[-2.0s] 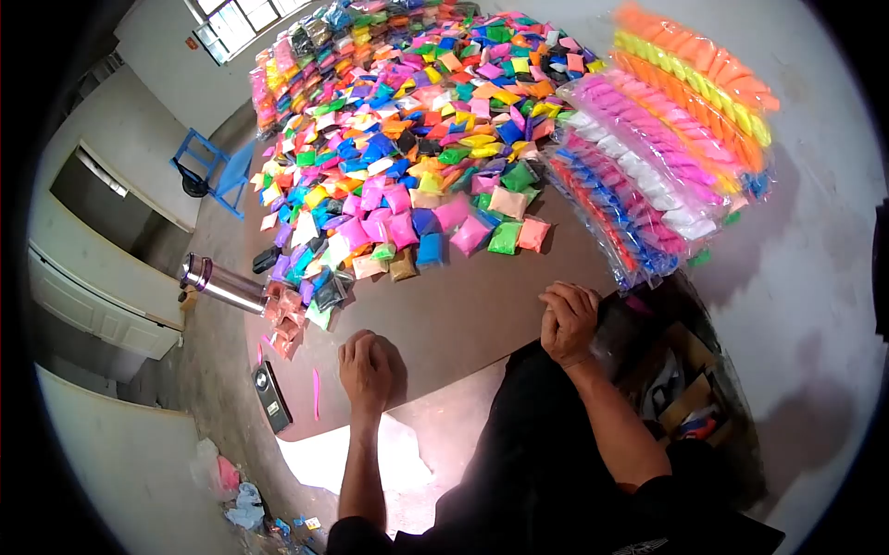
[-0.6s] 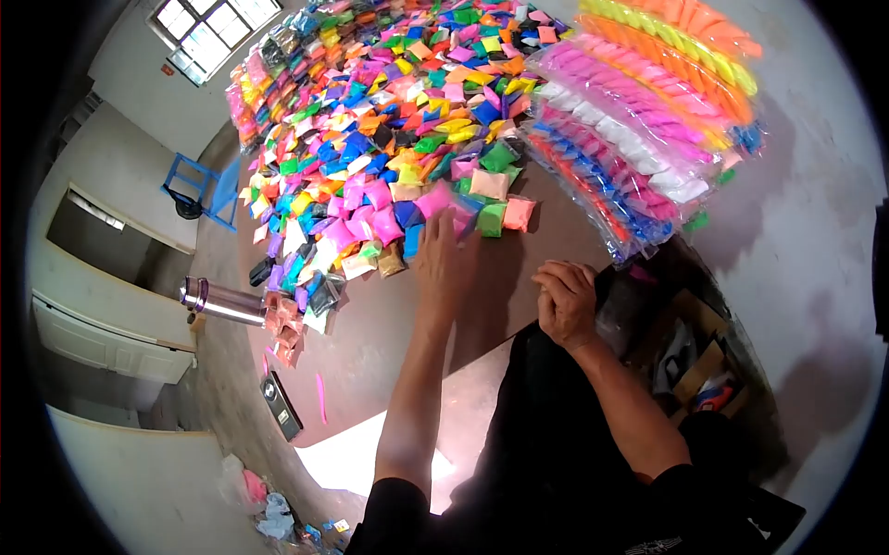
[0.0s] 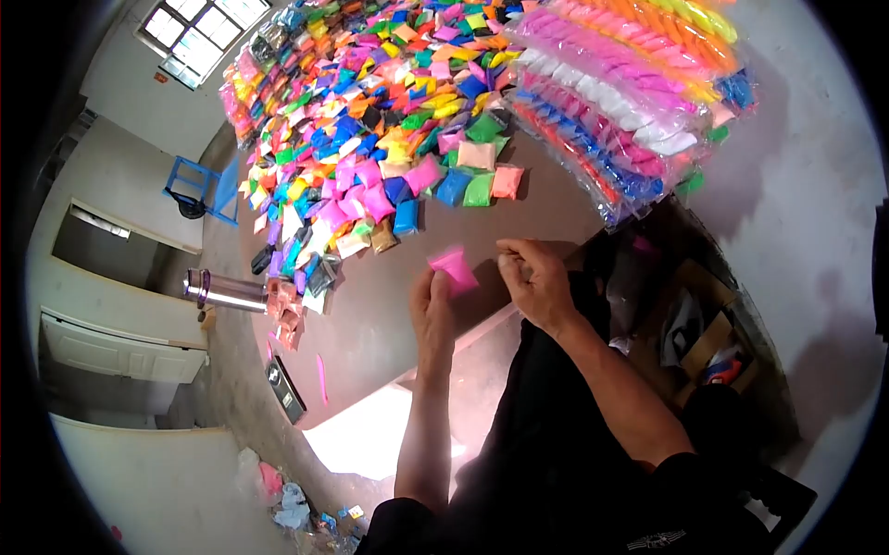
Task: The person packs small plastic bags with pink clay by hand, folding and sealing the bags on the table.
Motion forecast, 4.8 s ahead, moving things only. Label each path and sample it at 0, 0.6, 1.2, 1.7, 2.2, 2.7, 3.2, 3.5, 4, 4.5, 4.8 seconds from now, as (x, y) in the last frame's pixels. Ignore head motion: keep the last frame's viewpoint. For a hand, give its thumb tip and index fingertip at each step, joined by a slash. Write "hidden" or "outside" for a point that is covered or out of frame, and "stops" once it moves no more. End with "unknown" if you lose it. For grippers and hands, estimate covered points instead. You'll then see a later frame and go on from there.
small bag of pink clay: (454, 272) (466, 279) (461, 278) (469, 287) (468, 295) (465, 293) (461, 286) (462, 257) (461, 263) (463, 272) (465, 274)
left hand: (442, 273)/(454, 270) (462, 291)/(463, 281) (467, 290)/(472, 285) (467, 290)/(473, 285) (458, 288)/(461, 282) (459, 287)/(466, 283) (452, 284)/(462, 280) (455, 267)/(462, 268) (458, 268)/(462, 263) (445, 264)/(451, 260) (444, 263)/(451, 266)
right hand: (505, 257)/(504, 243) (472, 272)/(472, 265) (468, 273)/(470, 273) (470, 273)/(471, 273) (470, 279)/(473, 280) (469, 280)/(471, 278) (461, 275)/(463, 271) (463, 247)/(467, 248) (459, 255)/(463, 251) (463, 262)/(474, 262) (466, 260)/(470, 258)

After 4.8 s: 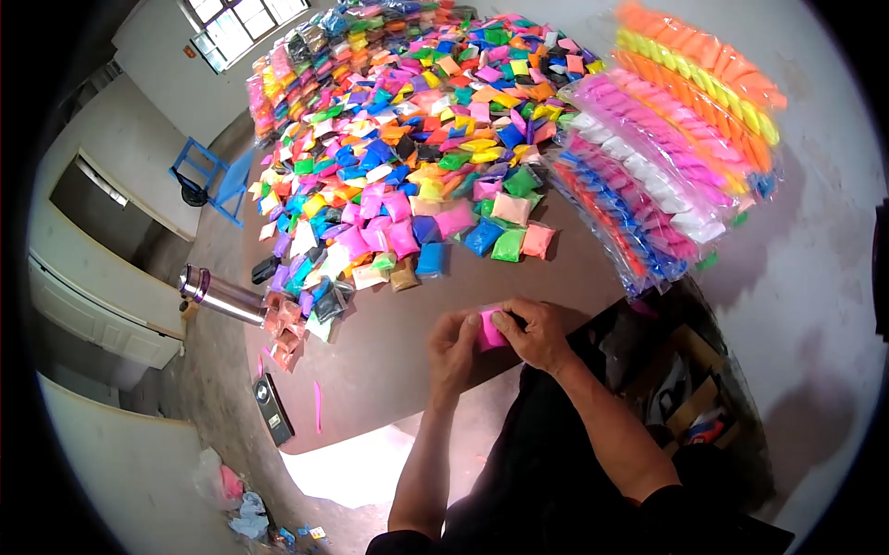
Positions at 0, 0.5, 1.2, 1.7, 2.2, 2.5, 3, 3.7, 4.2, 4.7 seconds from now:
small bag of pink clay: (492, 329) (482, 322) (486, 323) (486, 323) (486, 320) (488, 315) (485, 317) (474, 420) (493, 435) (495, 429)
left hand: (474, 316)/(479, 319) (473, 318)/(478, 320) (472, 311)/(473, 310) (477, 318)/(479, 315) (477, 319)/(480, 315) (476, 318)/(480, 317) (488, 322)/(490, 319) (485, 428)/(485, 417) (499, 438)/(505, 436) (482, 413)/(493, 421)
right hand: (497, 316)/(500, 314) (494, 321)/(496, 316) (494, 327)/(495, 321) (493, 329)/(493, 320) (492, 328)/(493, 314) (493, 325)/(492, 313) (502, 317)/(497, 312) (486, 415)/(479, 410) (502, 423)/(498, 421) (500, 412)/(494, 408)

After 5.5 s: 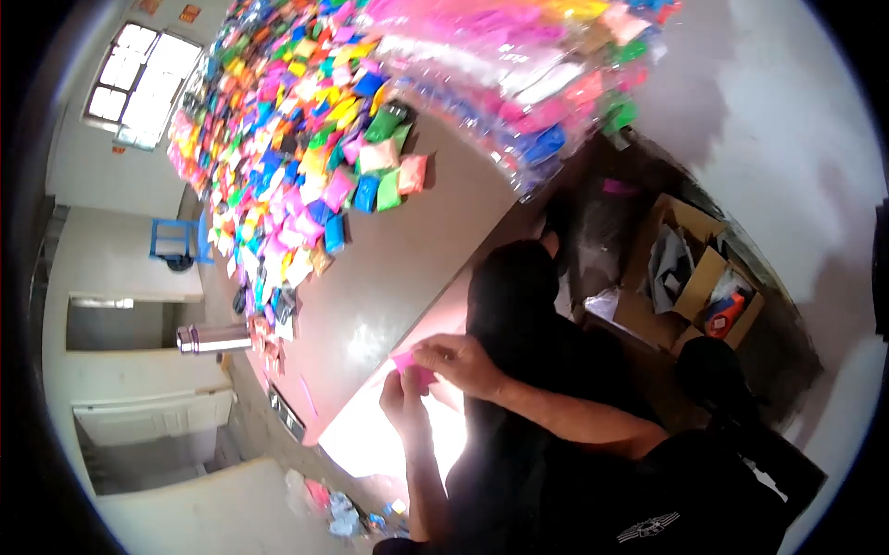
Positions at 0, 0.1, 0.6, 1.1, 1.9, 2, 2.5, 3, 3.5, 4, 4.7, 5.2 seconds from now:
small bag of pink clay: (410, 366) (405, 366) (408, 394) (408, 399) (401, 386) (398, 385) (401, 386) (405, 391) stops
left hand: (405, 368)/(420, 372) (399, 369)/(415, 372) (398, 392)/(406, 394) (393, 396)/(399, 394) (405, 395)/(414, 392) (399, 395)/(409, 393) (396, 392)/(404, 387) (392, 395)/(400, 390) (400, 395)/(404, 386) (398, 396)/(404, 390) (412, 392)/(415, 386) (409, 394)/(413, 386)
right hand: (418, 355)/(414, 353) (414, 361)/(412, 359) (410, 390)/(410, 384) (406, 392)/(407, 387) (402, 382)/(404, 379) (400, 384)/(402, 381) (401, 384)/(402, 379) (403, 387)/(404, 382) (403, 387)/(403, 378) (402, 387)/(404, 381) (407, 378)/(409, 376) (406, 381)/(408, 378)

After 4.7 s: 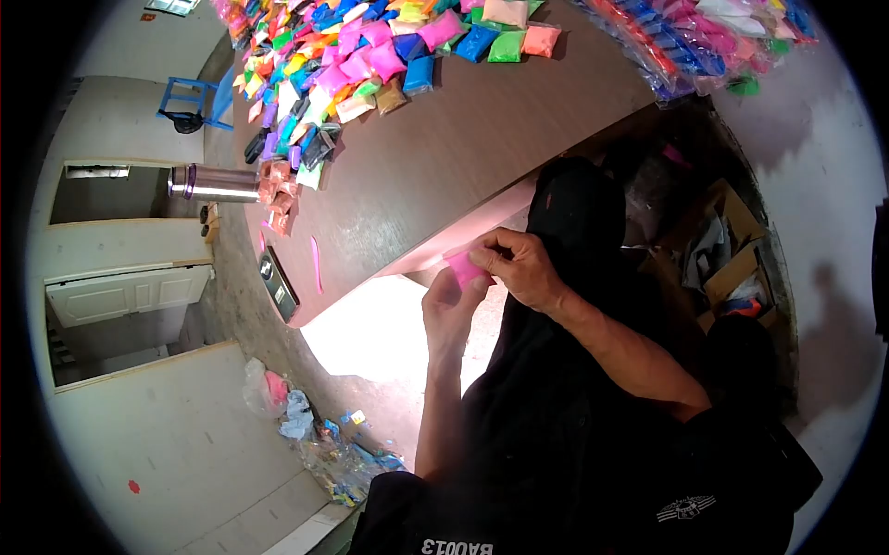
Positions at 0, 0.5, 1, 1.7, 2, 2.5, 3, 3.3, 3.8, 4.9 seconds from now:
small bag of pink clay: (467, 266) (464, 272) (463, 274) (462, 273) (392, 240) (411, 199) stops
left hand: (477, 273)/(479, 266) (471, 274)/(474, 267) (462, 274)/(469, 270) (457, 272)/(463, 272) (391, 238)/(391, 245) (445, 205)/(402, 190) (442, 221)/(408, 195) (443, 215)/(410, 188) (423, 210)/(396, 191) (404, 224)/(401, 220)
right hand: (474, 254)/(472, 253) (471, 258)/(469, 256) (469, 262)/(470, 257) (470, 258)/(468, 254) (473, 257)/(469, 253) (476, 255)/(470, 250) (469, 258)/(465, 253) (475, 263)/(471, 258) (460, 239)/(455, 231) (447, 214)/(437, 201)

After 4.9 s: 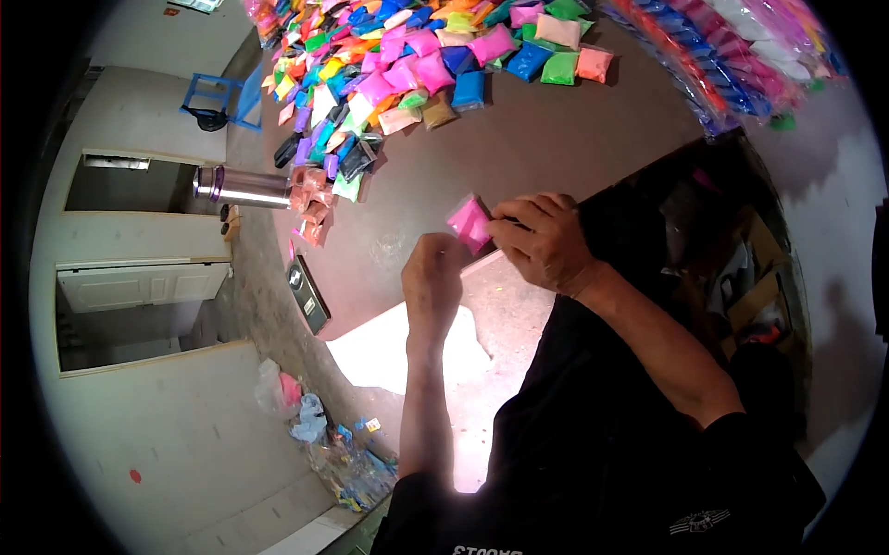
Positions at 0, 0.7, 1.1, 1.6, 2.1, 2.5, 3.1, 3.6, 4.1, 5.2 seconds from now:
thin pink plastic sculpting tool: hidden (459, 208) (475, 191) (463, 209) (458, 219) (458, 231) (460, 237) (444, 235) (489, 275) (459, 189)
left hand: (454, 247)/(450, 242) (441, 222)/(439, 221) (458, 197)/(458, 197) (451, 217)/(446, 218) (443, 233)/(442, 234) (443, 242)/(443, 243) (451, 249)/(451, 253) (436, 251)/(434, 256) (472, 276)/(470, 278) (443, 194)/(441, 193)

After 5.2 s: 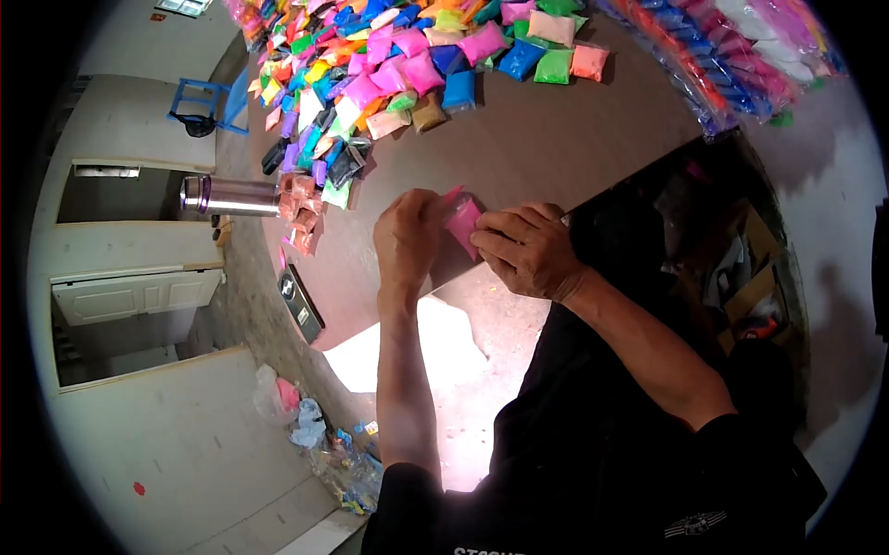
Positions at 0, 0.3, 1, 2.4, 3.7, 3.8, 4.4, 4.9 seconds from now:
small bag of pink clay: (465, 225) (470, 226) (465, 227) (439, 238) (458, 240) (461, 244) (484, 296) (513, 278)
thin pink plastic sculpting tool: (451, 196) (464, 209) hidden (374, 238) (361, 248) (361, 247) (358, 263) (358, 263)
left hand: (435, 201)/(433, 199) (452, 221)/(451, 221) (438, 225)/(438, 225) (359, 255)/(356, 255) (350, 257)/(341, 255) (362, 259)/(349, 253) (464, 284)/(484, 284) (516, 280)/(515, 289)
right hand: (486, 249)/(480, 236) (485, 251)/(479, 238) (487, 249)/(479, 241) (455, 271)/(431, 217) (469, 261)/(457, 236) (473, 267)/(464, 242) (503, 295)/(504, 286) (531, 273)/(511, 278)

